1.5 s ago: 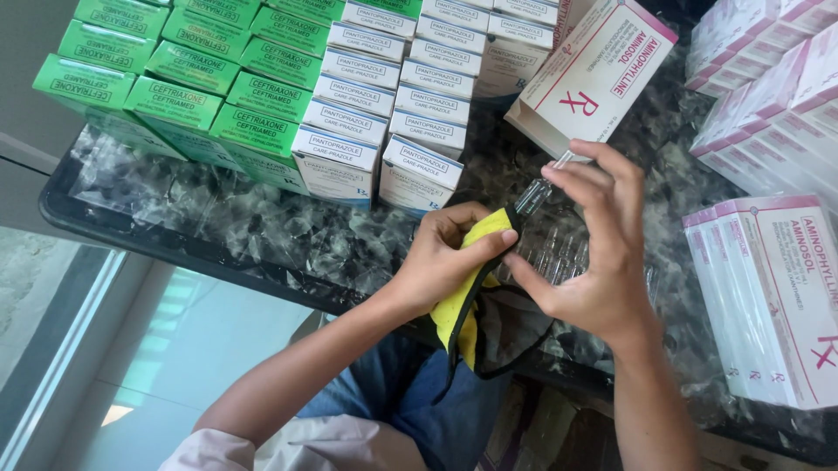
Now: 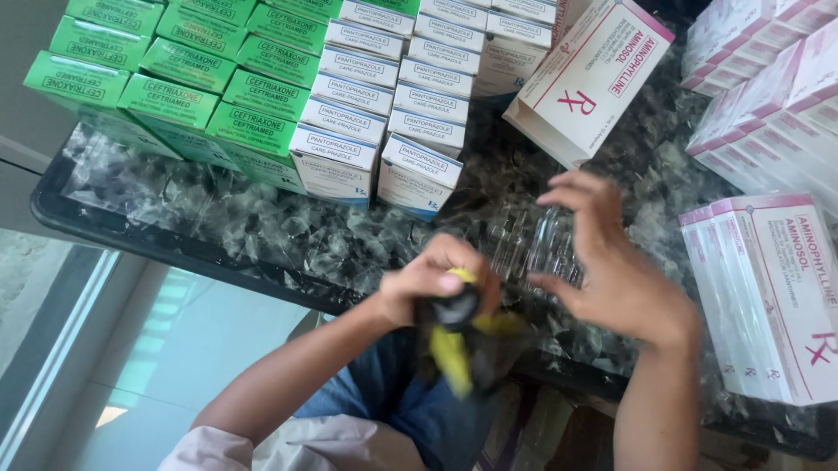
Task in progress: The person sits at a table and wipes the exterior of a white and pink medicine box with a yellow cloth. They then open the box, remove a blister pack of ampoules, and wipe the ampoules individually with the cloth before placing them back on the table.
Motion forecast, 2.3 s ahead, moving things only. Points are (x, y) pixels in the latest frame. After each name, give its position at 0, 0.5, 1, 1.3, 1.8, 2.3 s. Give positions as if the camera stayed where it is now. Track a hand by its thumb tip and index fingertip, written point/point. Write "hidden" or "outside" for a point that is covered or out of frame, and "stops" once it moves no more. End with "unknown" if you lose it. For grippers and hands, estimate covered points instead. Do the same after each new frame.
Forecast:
yellow and gray cloth with black trim: (461, 334) (429, 360) (430, 360) (429, 362) (431, 360) (446, 344)
clear glass ampoule: (542, 243) (528, 254) hidden hidden hidden hidden
left hand: (473, 286)/(482, 290) (431, 327)/(442, 355) (430, 328)/(444, 356) (432, 334)/(440, 352) (434, 338)/(440, 353) (459, 315)/(469, 339)
right hand: (524, 277)/(555, 187) (516, 291)/(532, 216) (530, 311)/(524, 239) (538, 310)/(526, 256) (532, 302)/(527, 260) (562, 251)/(545, 243)

